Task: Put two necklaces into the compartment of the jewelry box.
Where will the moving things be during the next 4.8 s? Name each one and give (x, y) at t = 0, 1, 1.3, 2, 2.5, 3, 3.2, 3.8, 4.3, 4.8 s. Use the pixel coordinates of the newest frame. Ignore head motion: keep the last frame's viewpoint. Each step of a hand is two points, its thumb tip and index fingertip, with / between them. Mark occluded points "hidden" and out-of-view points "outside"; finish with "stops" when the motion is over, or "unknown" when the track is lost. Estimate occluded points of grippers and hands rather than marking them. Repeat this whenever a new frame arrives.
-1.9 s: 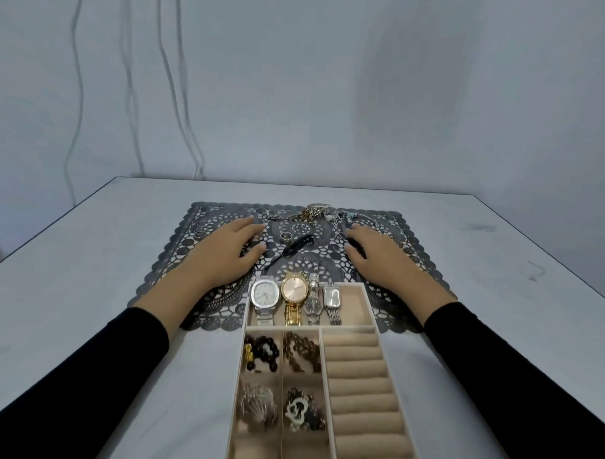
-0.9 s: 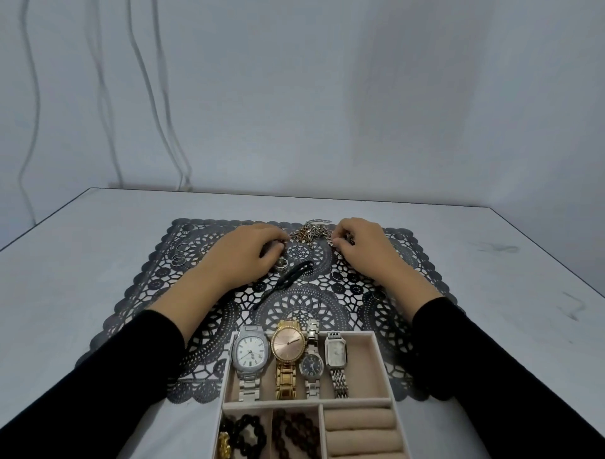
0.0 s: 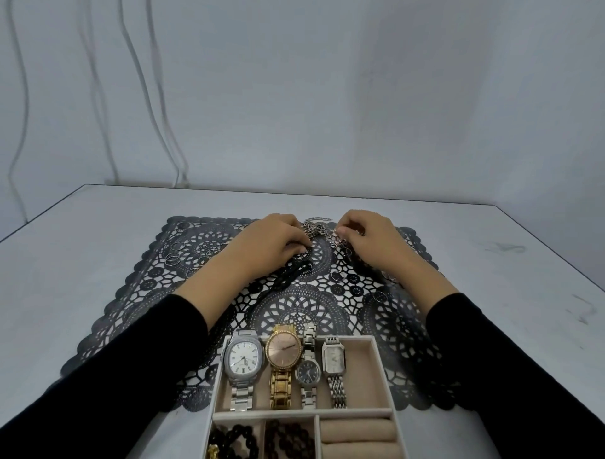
gold chain drop earrings: (306, 240) (286, 233) (286, 225) (233, 215) (169, 267) (75, 441) outside outside outside outside
silver dangling earrings: (335, 238) (337, 230) (336, 225) (317, 214) (300, 248) (290, 336) (288, 383) outside outside outside
left hand: (307, 246)/(313, 242) (285, 193)/(286, 197) (284, 182)/(289, 186) (232, 156)/(237, 160) (161, 195)/(168, 202) (49, 307)/(48, 323) (21, 368)/(12, 394) (67, 420)/(70, 430) (94, 430)/(100, 434) (112, 454)/outside
right hand: (340, 226)/(337, 232) (339, 222)/(338, 221) (339, 217)/(338, 211) (325, 207)/(325, 199) (314, 239)/(311, 225) (310, 343)/(305, 305) (320, 406)/(310, 356) outside outside outside

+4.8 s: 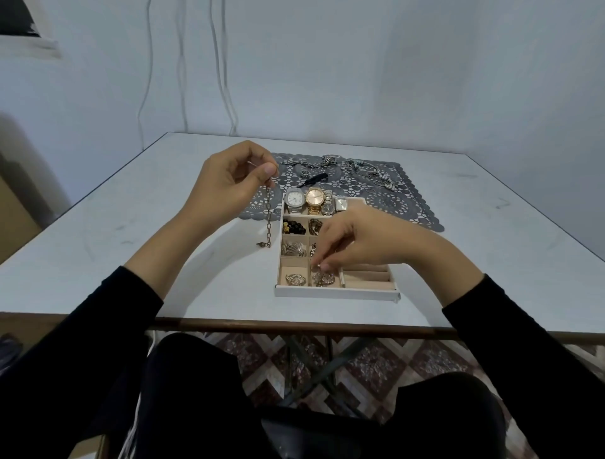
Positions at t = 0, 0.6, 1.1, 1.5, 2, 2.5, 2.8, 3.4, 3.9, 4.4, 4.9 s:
gold chain drop earrings: (268, 218) (275, 220) (276, 218) (281, 204) (298, 199) (298, 234) (294, 251) (295, 273) stops
left hand: (272, 168)/(273, 169) (280, 174)/(281, 174) (282, 170)/(285, 170) (287, 135)/(290, 136) (304, 110)/(309, 107) (308, 158)/(310, 160) (311, 195)/(308, 199) (297, 251)/(305, 252) (293, 230)/(299, 228) (276, 179)/(280, 174) (296, 179)/(298, 164)
right hand: (321, 267)/(309, 262) (336, 247)/(325, 239) (392, 243)/(392, 226) (390, 248)/(389, 233) (390, 247)/(389, 233) (390, 246)/(390, 231) (390, 246)/(390, 232) (391, 247)/(390, 232) (390, 245)/(388, 230) (387, 193)/(385, 184) (353, 181)/(355, 182)

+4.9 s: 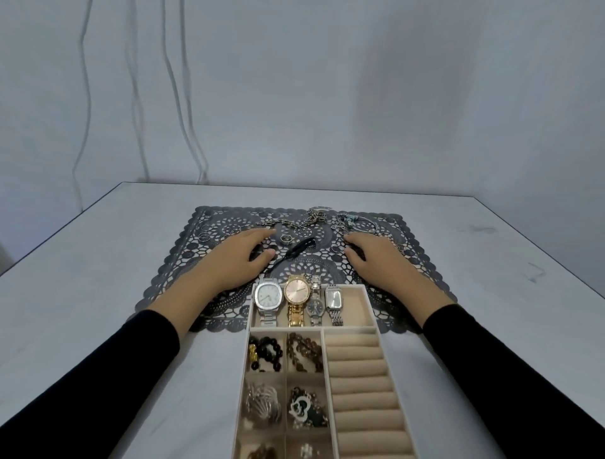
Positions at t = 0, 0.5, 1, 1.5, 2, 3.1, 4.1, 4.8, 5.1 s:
small hoop earrings: (287, 239) (287, 239) (289, 240) (285, 238) (288, 237) (283, 229) (252, 257) (251, 324) (254, 330)
black bead drop earrings: hidden hidden hidden (330, 227) (331, 225) (333, 199) (323, 239) (309, 386) (312, 449)
left hand: (274, 250)/(277, 228) (287, 242)/(297, 230) (285, 242)/(289, 237) (285, 243)/(291, 227) (285, 239)/(290, 230) (282, 228)/(282, 223) (246, 262)/(246, 252) (241, 331)/(243, 318) (244, 337)/(246, 323)
right hand: (348, 249)/(351, 248) (340, 234)/(337, 226) (345, 231)/(338, 226) (335, 224)/(328, 223) (335, 220)/(329, 226) (340, 185)/(335, 185) (331, 210)/(321, 209) (318, 337)/(305, 340) (317, 395)/(300, 397)

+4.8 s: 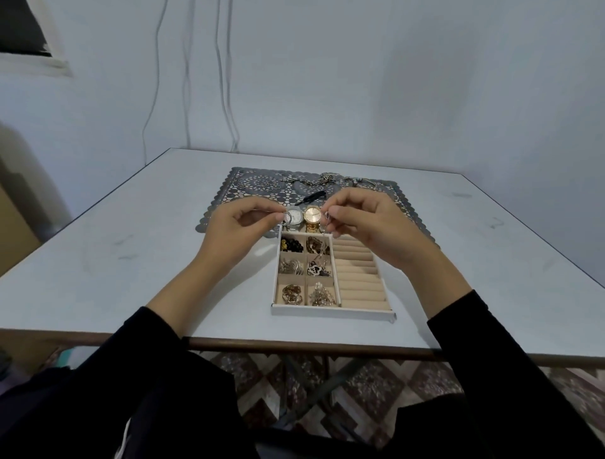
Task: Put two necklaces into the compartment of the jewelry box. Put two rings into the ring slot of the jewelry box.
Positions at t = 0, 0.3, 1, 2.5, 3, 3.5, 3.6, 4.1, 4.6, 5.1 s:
small hoop earrings: (286, 217) (289, 221) (288, 222) (298, 241) (292, 292) (289, 297) stops
black bead drop earrings: (324, 232) (325, 250) (315, 286) (314, 300) stops
left hand: (281, 217)/(283, 209) (283, 222)/(285, 213) (282, 222)/(284, 213) (295, 239)/(299, 231) (294, 284)/(304, 280) (294, 286)/(305, 284) (294, 276)/(303, 272) (283, 200)/(291, 199) (288, 200)/(287, 186) (284, 190)/(288, 185)
right hand: (329, 213)/(322, 212) (328, 234)/(319, 233) (322, 263)/(314, 262) (383, 265)/(384, 256) (384, 264)/(384, 256) (384, 264)/(384, 255) (384, 264)/(383, 258) (387, 248)/(385, 253) (363, 205)/(363, 196) (347, 197)/(346, 194)

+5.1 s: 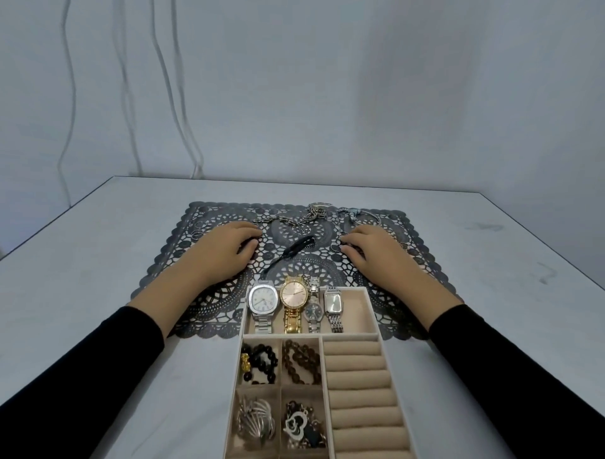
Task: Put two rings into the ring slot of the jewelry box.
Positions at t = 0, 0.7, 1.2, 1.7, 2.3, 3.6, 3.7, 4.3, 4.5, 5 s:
thin rose gold ring: hidden (332, 247) (334, 246) (336, 245) (343, 238) (367, 344) (367, 346) (362, 347) (361, 348) (365, 351)
thin metal ring: hidden hidden (270, 237) (270, 236) (270, 233) (323, 303) (325, 305) (326, 306) (326, 308) (345, 328)
left hand: (257, 239)/(263, 228) (264, 231)/(272, 227) (268, 236)/(272, 232) (267, 238)/(273, 229) (268, 234)/(268, 234) (324, 317)/(320, 305) (326, 317)/(322, 306) (326, 315)/(318, 306) (326, 318)/(320, 308) (346, 336)/(339, 327)
right hand: (343, 245)/(341, 238) (333, 245)/(329, 240) (333, 247)/(334, 243) (335, 247)/(340, 242) (348, 243)/(345, 237) (375, 341)/(368, 338) (375, 343)/(368, 341) (368, 343)/(359, 340) (362, 350)/(357, 342) (383, 297)/(374, 297)

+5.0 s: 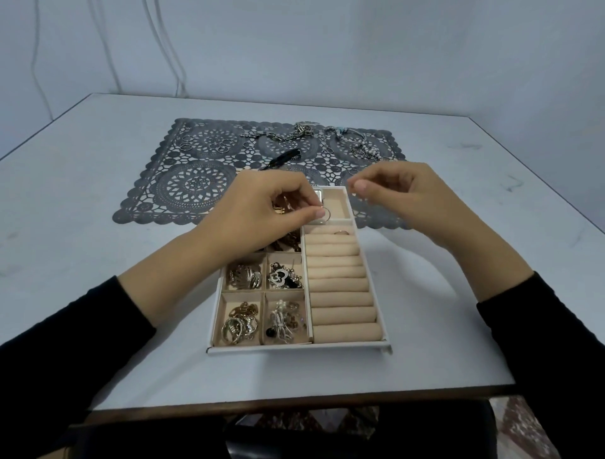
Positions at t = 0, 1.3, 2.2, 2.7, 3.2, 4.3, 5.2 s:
thin metal ring: (323, 215) (323, 231) (317, 233) stops
thin silver ring: hidden hidden hidden (349, 169) (349, 168) (350, 162) (343, 218)
small metal ring: hidden hidden hidden hidden (253, 142) (251, 142) (289, 168)
left hand: (322, 212)/(317, 207) (330, 229)/(327, 221) (229, 154)/(229, 147) (245, 142)/(245, 136) (252, 142)/(250, 140) (246, 144)/(250, 140) (285, 172)/(285, 161)
right hand: (357, 183)/(350, 186) (365, 201)/(361, 182) (353, 172)/(355, 164) (349, 168)/(351, 168) (348, 169)/(351, 167) (354, 164)/(351, 158) (353, 219)/(348, 208)

